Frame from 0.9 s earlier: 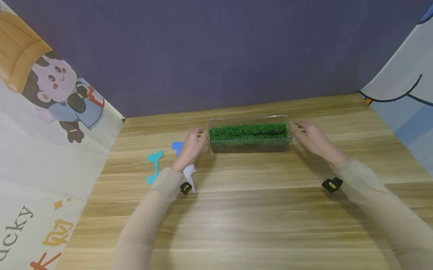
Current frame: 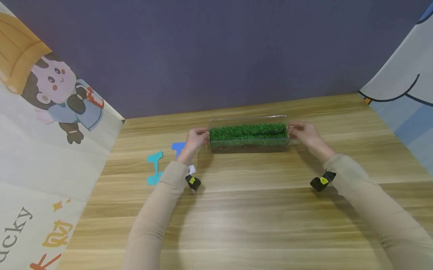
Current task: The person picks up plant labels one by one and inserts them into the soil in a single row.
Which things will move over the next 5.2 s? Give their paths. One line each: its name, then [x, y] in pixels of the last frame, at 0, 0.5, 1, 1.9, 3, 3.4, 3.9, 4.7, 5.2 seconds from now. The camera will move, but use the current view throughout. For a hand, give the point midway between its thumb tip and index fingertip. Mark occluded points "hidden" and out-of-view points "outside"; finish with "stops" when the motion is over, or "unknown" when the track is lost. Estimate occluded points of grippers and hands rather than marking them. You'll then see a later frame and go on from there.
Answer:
clear planter box with green turf: [249, 135] [248, 138] [245, 143] [243, 154] [245, 159] stops
left hand: [211, 130] [208, 135] [204, 142] [201, 153] [201, 160] [201, 161] [194, 163] [192, 173] [191, 173]
right hand: [294, 126] [292, 128] [290, 133] [290, 142] [291, 149] stops

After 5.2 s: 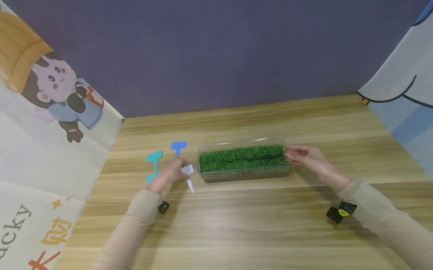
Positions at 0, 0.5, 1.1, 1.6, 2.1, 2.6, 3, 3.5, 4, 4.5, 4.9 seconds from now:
white T-shaped plant label: [187, 173] [183, 167] [189, 134] [226, 133] [253, 138] [265, 145] [268, 147] [270, 148] stops
left hand: [189, 174] [182, 161] [187, 131] [227, 131] [257, 134] [269, 142] [273, 145] [274, 146] [275, 145] [277, 148] [278, 148]

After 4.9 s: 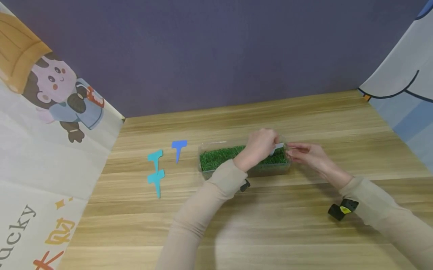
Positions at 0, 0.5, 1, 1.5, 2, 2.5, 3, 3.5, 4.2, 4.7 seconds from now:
left hand: [280, 145] [279, 147] [280, 147] [276, 146] [256, 142] [234, 140] [213, 137] [195, 136] [184, 138] [183, 141]

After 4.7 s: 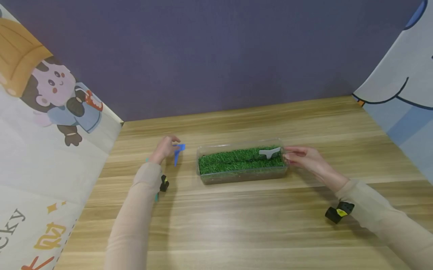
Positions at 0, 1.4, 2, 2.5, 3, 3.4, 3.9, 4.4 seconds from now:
blue T-shaped plant label: [178, 150] [176, 149] [177, 149] [177, 149] [177, 149] [176, 149] [178, 143] [179, 135]
left hand: [181, 145] [180, 149] [180, 150] [180, 149] [180, 147] [177, 146] [179, 140] [180, 134]

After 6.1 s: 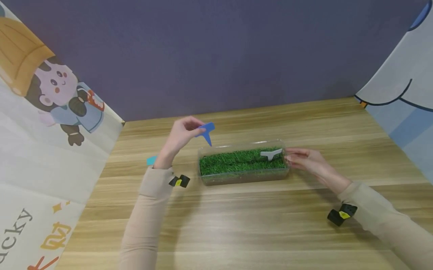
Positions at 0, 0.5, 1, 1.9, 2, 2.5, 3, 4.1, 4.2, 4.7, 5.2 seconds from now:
blue T-shaped plant label: [206, 130] [223, 135] [235, 139] [248, 147] [249, 148] [252, 151] [255, 145] [251, 161] stops
left hand: [206, 127] [223, 132] [237, 137] [251, 145] [252, 146] [255, 150] [258, 144] [254, 161] [254, 161] [255, 161] [249, 158]
right hand: [291, 154] [290, 155] [291, 154] [289, 154] [289, 154] [291, 153] [292, 145] [290, 161] stops

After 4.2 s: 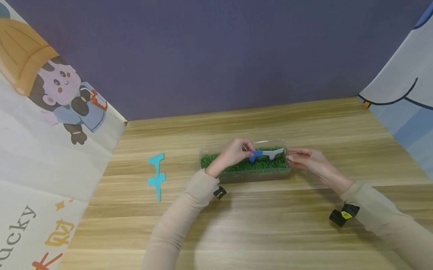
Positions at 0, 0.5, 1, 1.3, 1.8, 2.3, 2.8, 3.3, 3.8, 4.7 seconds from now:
left hand: [257, 154] [258, 154] [252, 151] [243, 149] [227, 147] [211, 146] [196, 147] [184, 148] [170, 149] [159, 154]

